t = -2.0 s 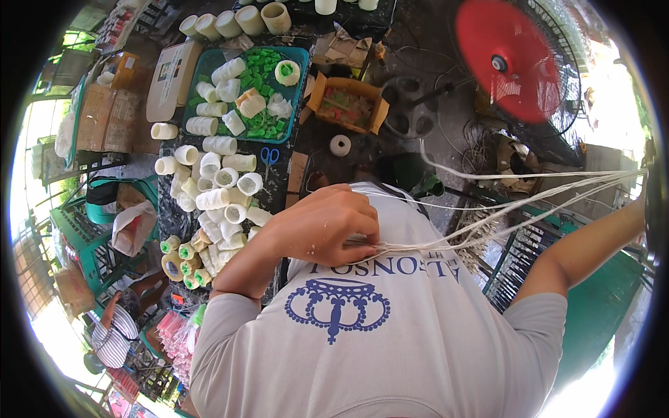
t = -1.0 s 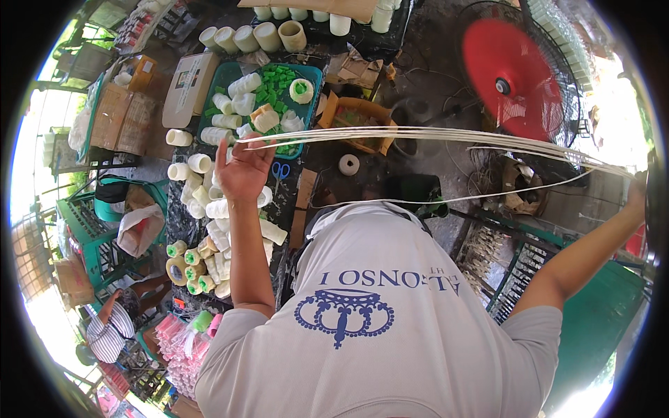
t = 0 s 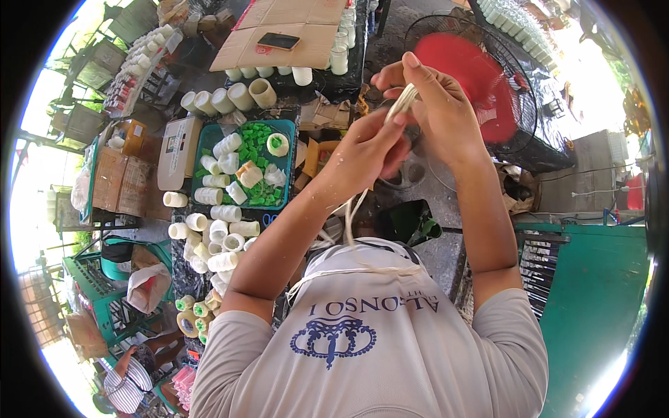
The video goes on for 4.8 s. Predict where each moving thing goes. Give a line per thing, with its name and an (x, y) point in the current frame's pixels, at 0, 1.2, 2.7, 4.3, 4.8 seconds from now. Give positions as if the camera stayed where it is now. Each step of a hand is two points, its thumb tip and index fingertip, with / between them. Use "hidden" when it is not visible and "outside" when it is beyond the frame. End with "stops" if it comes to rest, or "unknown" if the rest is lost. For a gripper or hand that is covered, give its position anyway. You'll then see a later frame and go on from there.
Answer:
bundle of white wick strings: (400, 104) (437, 190) (502, 193) (463, 225) (458, 246)
left hand: (399, 117)/(412, 128) (282, 203)/(276, 220) (312, 178)/(314, 170) (338, 256)/(345, 257) (328, 253)/(332, 249)
right hand: (415, 54)/(395, 88) (631, 162)/(631, 172) (599, 105)/(599, 138) unknown

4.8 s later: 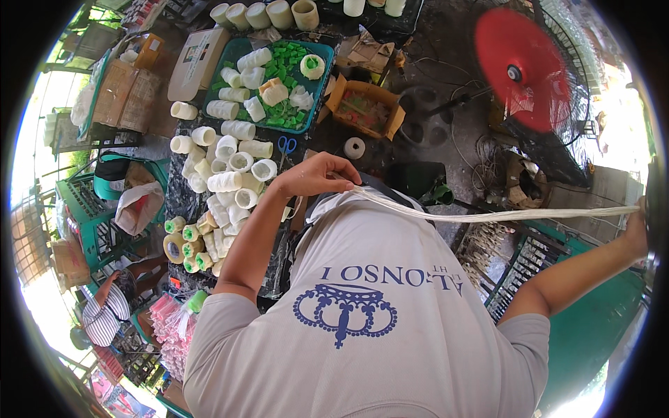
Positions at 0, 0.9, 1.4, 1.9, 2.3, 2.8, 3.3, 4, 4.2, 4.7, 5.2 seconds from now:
bundle of white wick strings: (491, 216) (422, 221) (422, 203) (428, 201) (416, 197) (424, 168) (415, 180) (455, 170) (455, 176) (443, 163) (396, 164)
left hand: (353, 188)/(358, 184) (377, 143)/(378, 139) (384, 145)/(385, 144) (385, 141)/(385, 142) (340, 110)/(362, 132) (302, 101)/(347, 120) (290, 103)/(318, 108) (365, 183)/(389, 169) (387, 179)/(395, 166) (371, 150)/(370, 145) (233, 79)/(238, 81)

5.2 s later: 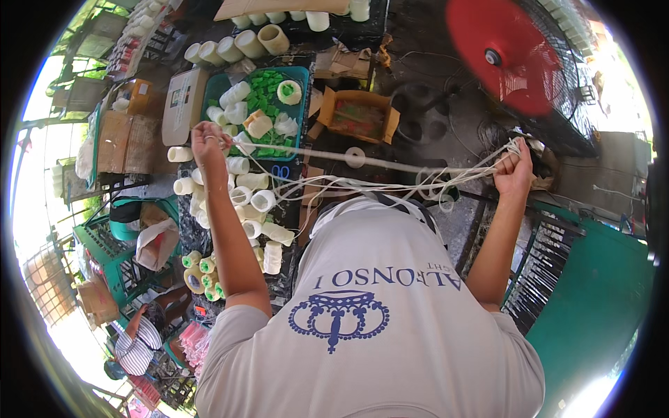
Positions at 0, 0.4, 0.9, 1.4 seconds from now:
bundle of white wick strings: (376, 185) (430, 182) (440, 188) (489, 127)
left hand: (212, 126)/(217, 127) (314, 138)/(317, 124) (336, 203)/(368, 191) (445, 137)/(433, 156)
right hand: (522, 137)/(520, 147) (525, 92)/(511, 83) (517, 105)/(494, 97) (550, 70)/(531, 54)

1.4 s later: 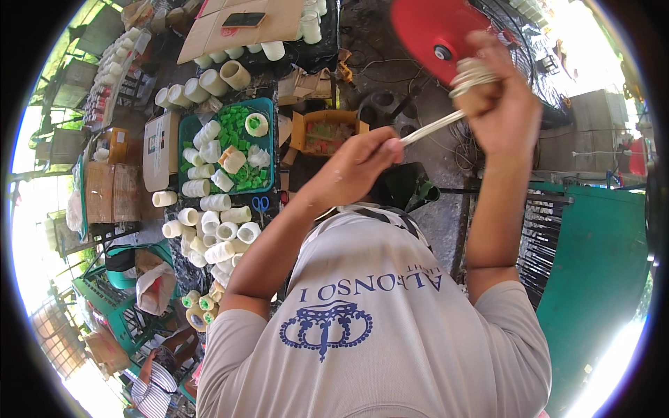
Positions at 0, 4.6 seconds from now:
bundle of white wick strings: (439, 124) (495, 201)
left hand: (400, 143)/(393, 163) (366, 236)/(380, 221)

